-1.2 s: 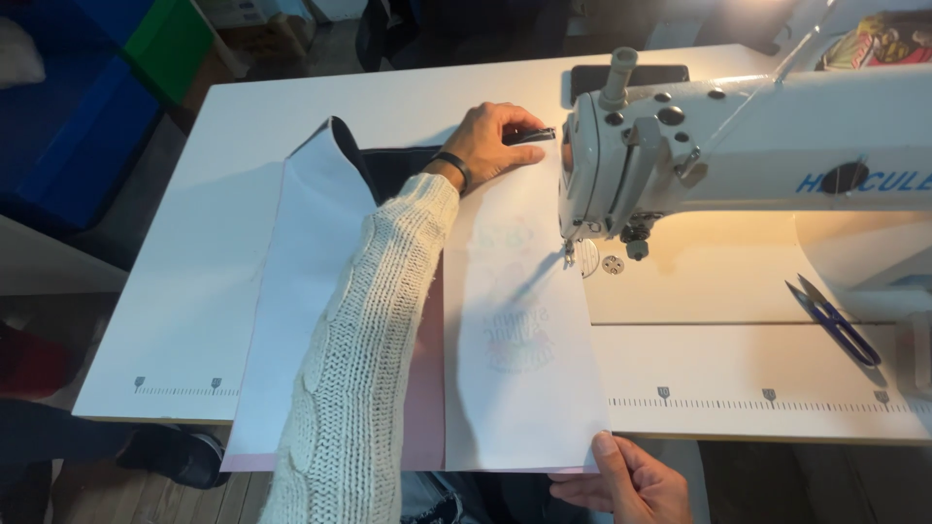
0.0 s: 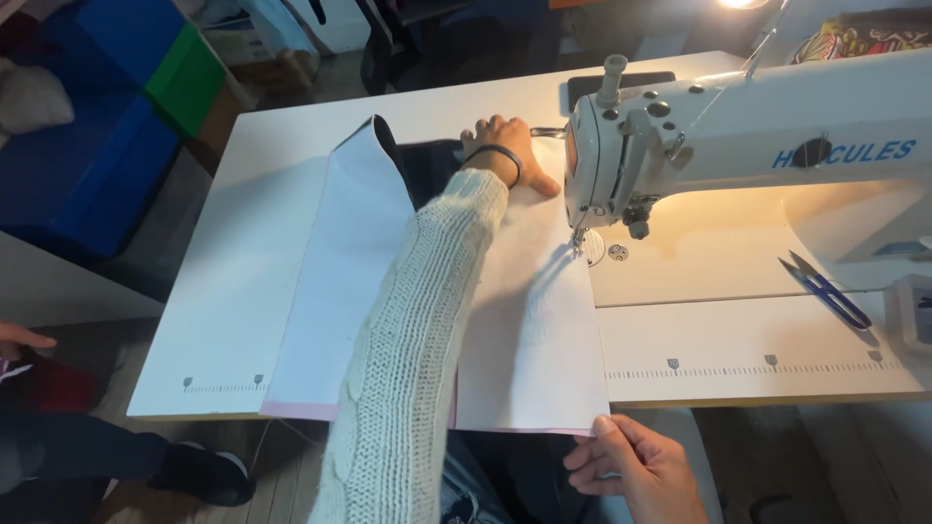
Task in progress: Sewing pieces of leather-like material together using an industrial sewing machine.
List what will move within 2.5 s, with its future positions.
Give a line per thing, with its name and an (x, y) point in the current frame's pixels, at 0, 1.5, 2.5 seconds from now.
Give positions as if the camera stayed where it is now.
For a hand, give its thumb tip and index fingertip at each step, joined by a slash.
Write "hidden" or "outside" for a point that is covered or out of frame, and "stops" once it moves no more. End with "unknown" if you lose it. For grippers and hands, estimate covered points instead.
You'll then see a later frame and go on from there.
white leather-like panels with pink and black sections: (491, 290) (490, 261) (488, 242)
left hand: (558, 197)/(519, 145) (551, 170)/(537, 110) (547, 158)/(530, 106)
right hand: (604, 425)/(582, 435) (602, 395)/(623, 426) (547, 419)/(570, 359)

